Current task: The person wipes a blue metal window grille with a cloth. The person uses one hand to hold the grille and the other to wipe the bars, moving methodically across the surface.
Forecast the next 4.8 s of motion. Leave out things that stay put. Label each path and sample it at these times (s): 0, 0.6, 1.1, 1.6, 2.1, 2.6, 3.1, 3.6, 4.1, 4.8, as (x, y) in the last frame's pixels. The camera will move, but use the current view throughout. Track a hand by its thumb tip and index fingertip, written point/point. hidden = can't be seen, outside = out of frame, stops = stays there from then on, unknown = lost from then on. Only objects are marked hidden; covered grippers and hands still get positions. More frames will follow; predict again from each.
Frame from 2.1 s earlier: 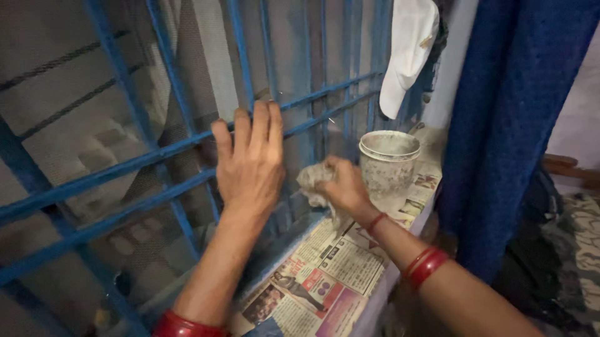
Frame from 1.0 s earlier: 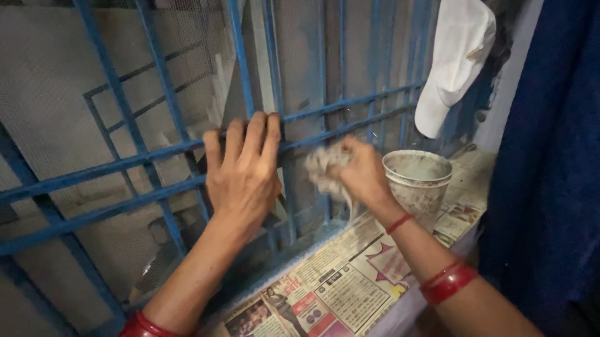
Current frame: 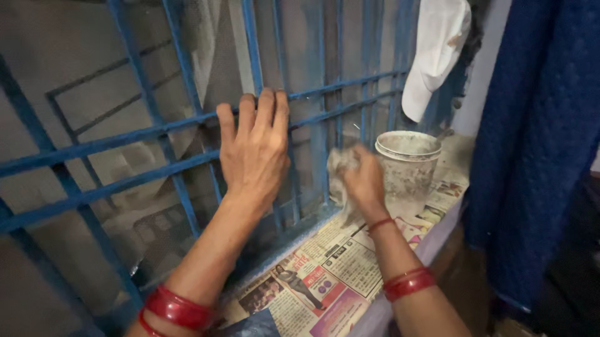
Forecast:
crumpled grey-white cloth: (341, 168) (332, 172) (295, 167) (297, 148) (301, 145) (298, 143) (299, 183) (297, 198) (300, 206) (297, 181)
left hand: (270, 132)/(275, 91) (263, 151)/(271, 97) (256, 185)/(259, 129) (251, 202)/(250, 156) (244, 199)/(253, 162) (247, 201)/(249, 166) (244, 198)/(247, 172) (244, 198)/(245, 172) (248, 194)/(247, 171) (248, 194)/(245, 174)
right hand: (343, 165)/(348, 150) (329, 168)/(334, 154) (300, 191)/(288, 167) (300, 169)/(292, 142) (304, 161)/(300, 140) (302, 157)/(300, 141) (296, 188)/(296, 173) (305, 201)/(291, 185) (312, 215)/(294, 197) (302, 191)/(291, 172)

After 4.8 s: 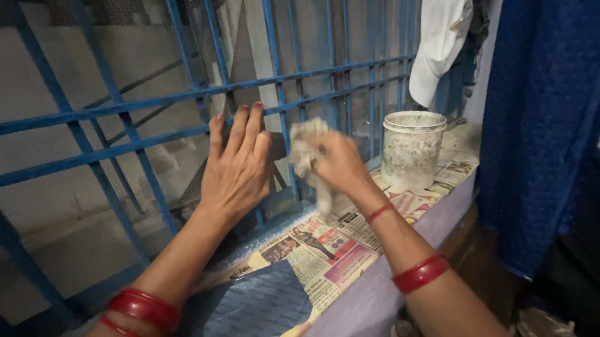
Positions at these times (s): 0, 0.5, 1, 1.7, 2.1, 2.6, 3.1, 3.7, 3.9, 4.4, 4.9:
crumpled grey-white cloth: (307, 150) (296, 179) (297, 185) (295, 173) (297, 179) (293, 140) (286, 211) (288, 216) (274, 223) (336, 179) (333, 181)
left hand: (263, 156)/(259, 137) (265, 161)/(262, 132) (271, 166)/(264, 135) (272, 167)/(263, 137) (270, 164)/(264, 139) (272, 167)/(266, 138) (271, 167)/(264, 142) (270, 167)/(262, 140) (269, 167)/(261, 141) (298, 199)/(300, 162) (291, 198)/(301, 171)
right hand: (311, 159)/(301, 142) (308, 185)/(290, 169) (312, 192)/(293, 179) (302, 178)/(288, 161) (310, 183)/(287, 163) (303, 155)/(291, 133) (289, 217)/(279, 192) (303, 210)/(281, 203) (287, 219)/(273, 212) (342, 179)/(331, 170) (336, 182)/(327, 171)

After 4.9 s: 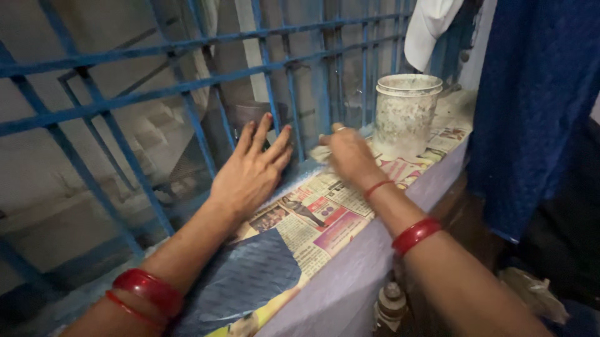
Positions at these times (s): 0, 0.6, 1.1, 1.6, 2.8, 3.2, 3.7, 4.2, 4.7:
crumpled grey-white cloth: (322, 154) (321, 156) (324, 153) (307, 164) (346, 139) (345, 145) (342, 159) (324, 171) (318, 170)
right hand: (325, 155)/(315, 143) (332, 155)/(317, 147) (333, 153)/(320, 146) (321, 159)/(310, 145) (346, 139)/(341, 132) (348, 148)/(340, 135) (346, 154)/(342, 145) (335, 163)/(322, 151) (327, 170)/(312, 159)

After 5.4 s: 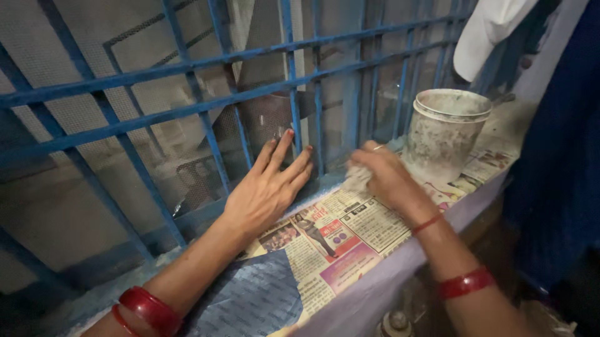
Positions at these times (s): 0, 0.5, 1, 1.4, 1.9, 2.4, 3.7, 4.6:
crumpled grey-white cloth: (357, 178) (351, 180) (328, 192) (270, 233) (264, 240) (301, 210) (331, 193) (265, 237)
left hand: (293, 188)/(308, 161) (289, 179)/(294, 156) (260, 189)/(271, 148) (255, 198)/(266, 151) (257, 198)/(266, 159) (257, 211)/(265, 160) stops
right hand: (363, 177)/(348, 166) (350, 181)/(342, 170) (327, 190)/(320, 177) (279, 226)/(266, 218) (273, 228)/(261, 223) (297, 211)/(294, 198) (316, 204)/(319, 185) (265, 226)/(264, 221)

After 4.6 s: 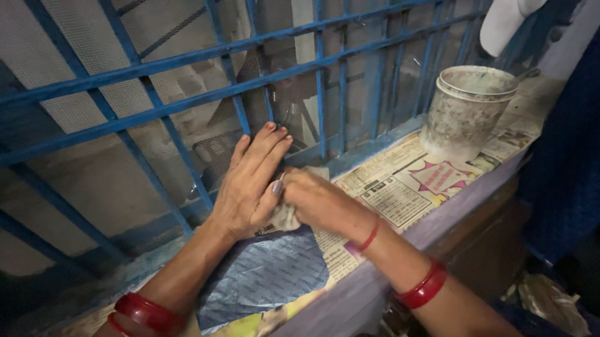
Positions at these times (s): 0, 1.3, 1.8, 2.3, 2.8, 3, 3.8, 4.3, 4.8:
crumpled grey-white cloth: (286, 212) (235, 110) (254, 140) (263, 148) (270, 151) (240, 107) (262, 135) (265, 148) (251, 115)
left hand: (278, 185)/(286, 138) (257, 152)/(263, 120) (267, 173)/(275, 146) (269, 187)/(274, 167) (271, 194)/(280, 169) (249, 138)/(247, 115) (268, 172)/(273, 152) (262, 174)/(265, 147) (256, 131)/(230, 112)
right hand: (286, 201)/(285, 197) (277, 126)/(279, 110) (272, 127)/(276, 110) (272, 132)/(278, 118) (274, 134)/(279, 121) (279, 136)/(276, 115) (283, 133)/(283, 116) (276, 125)/(277, 121) (264, 123)/(263, 106)

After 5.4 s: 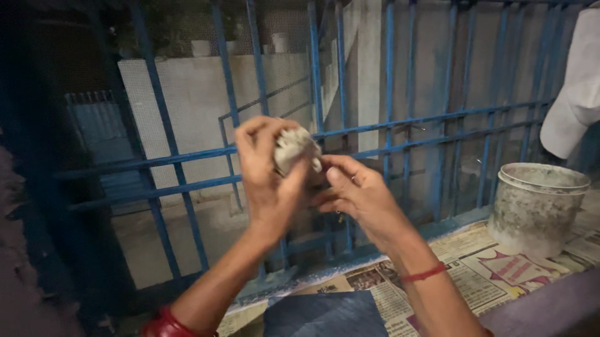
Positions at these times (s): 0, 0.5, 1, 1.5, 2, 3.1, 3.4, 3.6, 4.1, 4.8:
crumpled grey-white cloth: (295, 151) (294, 146) (310, 144) (287, 154) (255, 200) (294, 151) (230, 209) (255, 155) (214, 202) (276, 203)
left hand: (306, 155)/(294, 127) (301, 137)/(286, 113) (332, 182)/(343, 154) (304, 175)/(303, 160) (262, 175)/(250, 167) (328, 171)/(332, 154) (230, 176)/(223, 171) (297, 167)/(301, 152) (213, 170)/(199, 170) (256, 177)/(253, 168)
right hand: (332, 172)/(320, 166) (355, 171)/(349, 154) (346, 187)/(355, 181) (343, 192)/(352, 180) (340, 191)/(353, 182) (345, 198)/(352, 151) (346, 197)/(354, 151) (345, 198)/(354, 150) (345, 196)/(353, 149) (352, 197)/(354, 151)

